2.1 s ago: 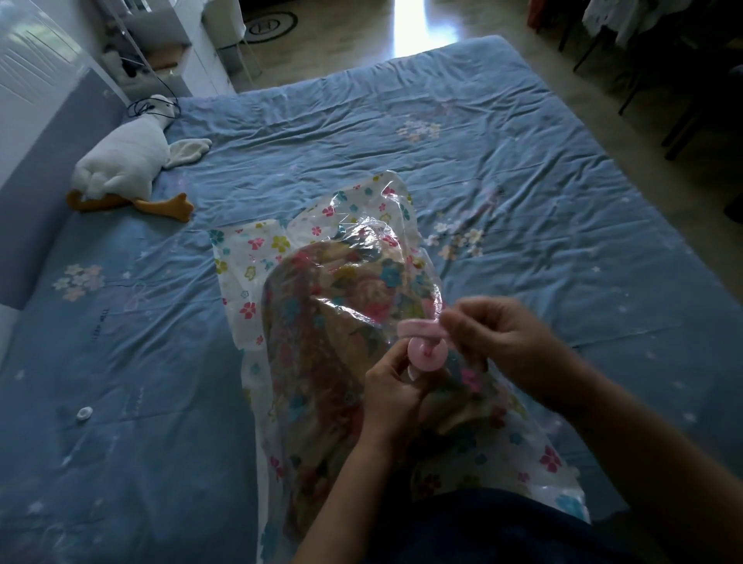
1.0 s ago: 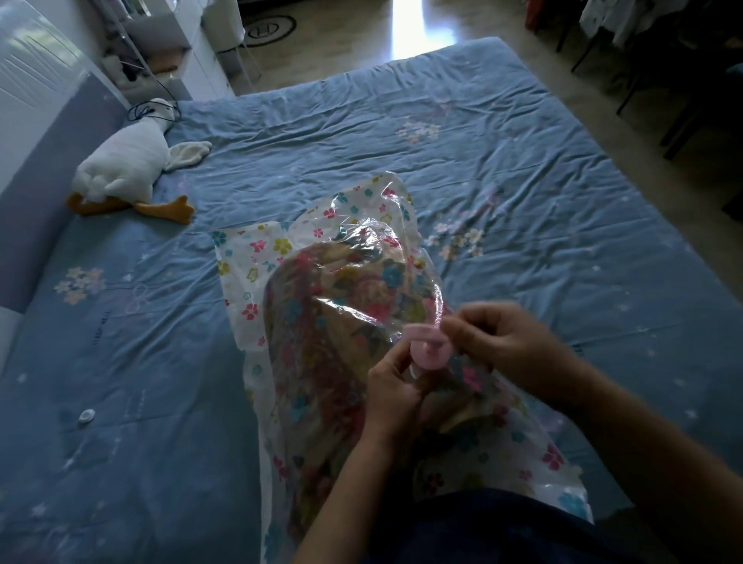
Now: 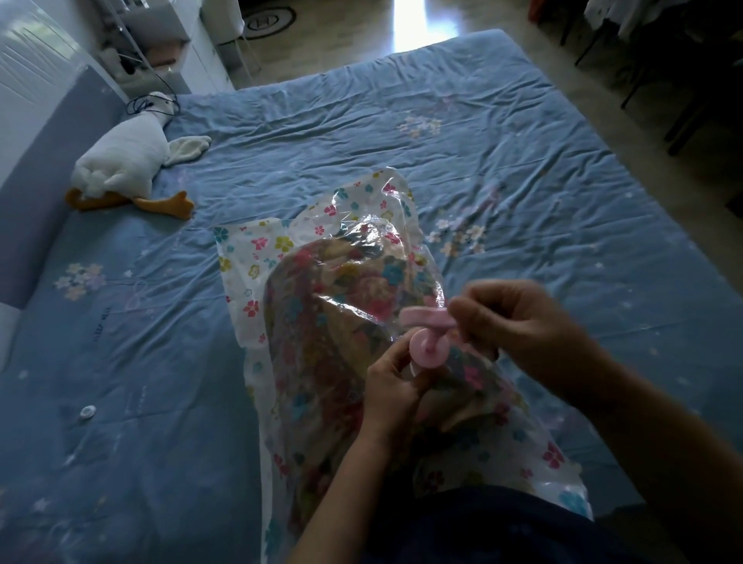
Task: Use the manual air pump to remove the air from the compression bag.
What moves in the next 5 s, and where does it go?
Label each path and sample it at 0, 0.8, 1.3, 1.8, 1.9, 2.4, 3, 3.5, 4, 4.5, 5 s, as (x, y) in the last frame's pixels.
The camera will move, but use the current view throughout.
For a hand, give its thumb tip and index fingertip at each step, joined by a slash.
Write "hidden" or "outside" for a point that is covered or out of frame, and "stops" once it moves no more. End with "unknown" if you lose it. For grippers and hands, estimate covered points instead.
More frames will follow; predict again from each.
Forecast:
right hand: (447, 301)/(470, 341) (432, 337)/(451, 362) (432, 332)/(448, 357) (437, 324)/(451, 349) (448, 290)/(464, 324) (462, 281)/(479, 318) (450, 289)/(464, 323) (445, 300)/(458, 330) (440, 302)/(449, 331) (435, 308)/(449, 336) (437, 310)/(453, 338)

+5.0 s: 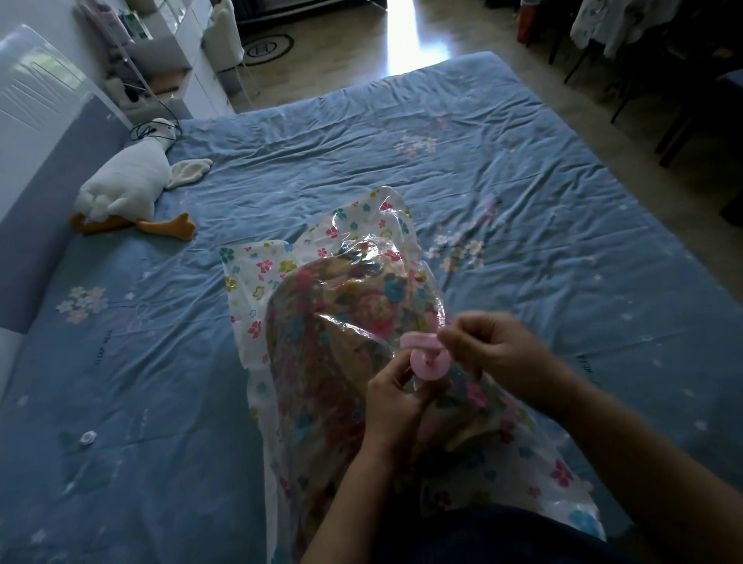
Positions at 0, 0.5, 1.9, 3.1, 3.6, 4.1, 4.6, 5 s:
right hand: (438, 331)/(455, 358) (439, 338)/(451, 362) (438, 343)/(457, 366) (478, 292)/(504, 337) (472, 294)/(498, 340) (464, 295)/(487, 340) (450, 305)/(477, 346) (464, 296)/(484, 339)

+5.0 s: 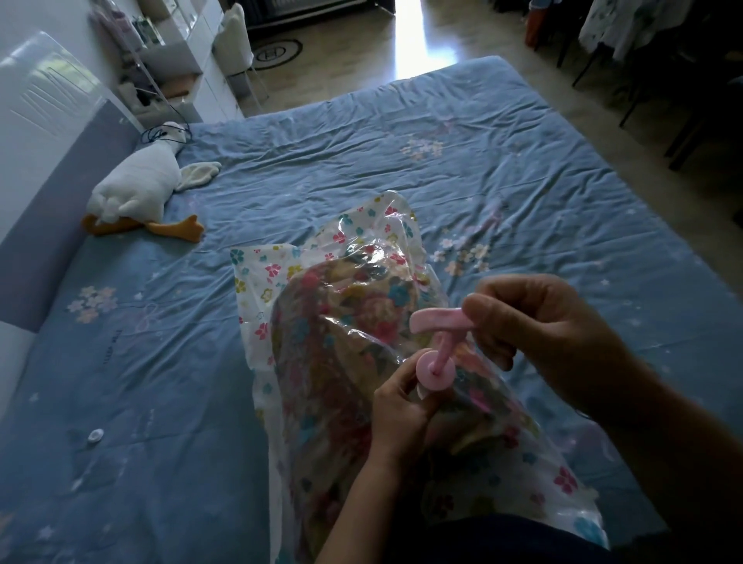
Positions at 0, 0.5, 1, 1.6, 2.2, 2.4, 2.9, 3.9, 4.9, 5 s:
right hand: (466, 299)/(486, 343) (471, 309)/(490, 345) (464, 296)/(481, 336) (435, 346)/(447, 371) (438, 337)/(453, 364) (488, 284)/(490, 321) (468, 302)/(481, 334) (475, 326)/(477, 351) (444, 345)/(459, 370) (440, 363)/(456, 383)

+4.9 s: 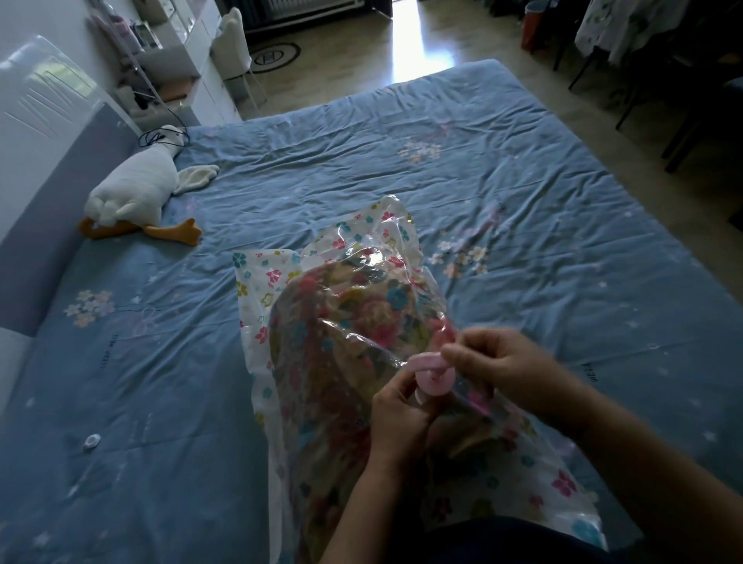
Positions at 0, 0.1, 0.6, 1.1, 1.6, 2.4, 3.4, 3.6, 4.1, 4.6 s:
right hand: (442, 350)/(457, 375) (438, 367)/(455, 387) (436, 362)/(459, 389) (440, 361)/(458, 385) (436, 354)/(455, 377) (436, 359)/(457, 381) (431, 371)/(451, 388) (467, 329)/(482, 360) (474, 314)/(489, 343) (482, 323)/(497, 353)

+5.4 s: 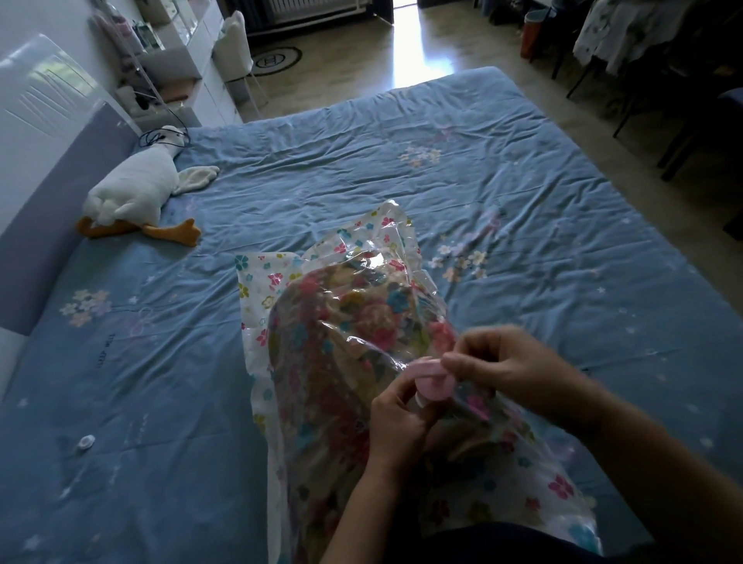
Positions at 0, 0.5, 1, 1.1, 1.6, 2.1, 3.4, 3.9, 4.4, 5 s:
pink manual air pump: (434, 378) (434, 376) (436, 374) (440, 370) (441, 370) (439, 373) (442, 371) (445, 369) (449, 371) (438, 378)
right hand: (438, 365)/(457, 383) (446, 357)/(471, 378) (457, 344)/(475, 367) (472, 326)/(493, 350) (468, 331)/(486, 356) (448, 342)/(478, 366) (477, 327)/(499, 356) (484, 316)/(495, 346) (491, 316)/(500, 348) (448, 356)/(461, 376)

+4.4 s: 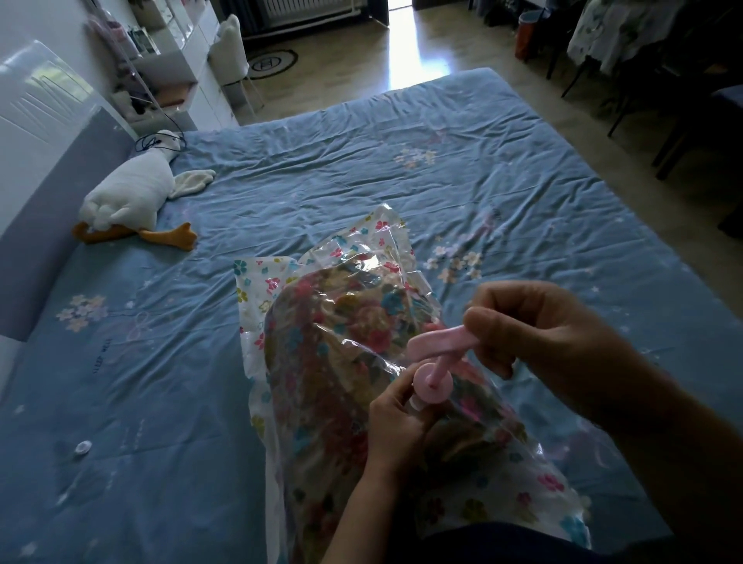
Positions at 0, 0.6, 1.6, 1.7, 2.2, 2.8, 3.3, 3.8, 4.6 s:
left hand: (449, 393)/(437, 366) (450, 395)/(434, 366) (447, 394)/(434, 364) (447, 392)/(432, 361) (445, 392)/(432, 364) (447, 395)/(432, 364) (445, 398)/(430, 366) (453, 392)/(423, 355) (453, 396)/(431, 358)
right hand: (471, 318)/(482, 349) (435, 357)/(449, 376) (432, 370)/(450, 386) (430, 362)/(450, 380) (430, 355)/(450, 374) (472, 322)/(484, 347) (469, 312)/(476, 338) (428, 360)/(439, 374) (455, 325)/(463, 351)

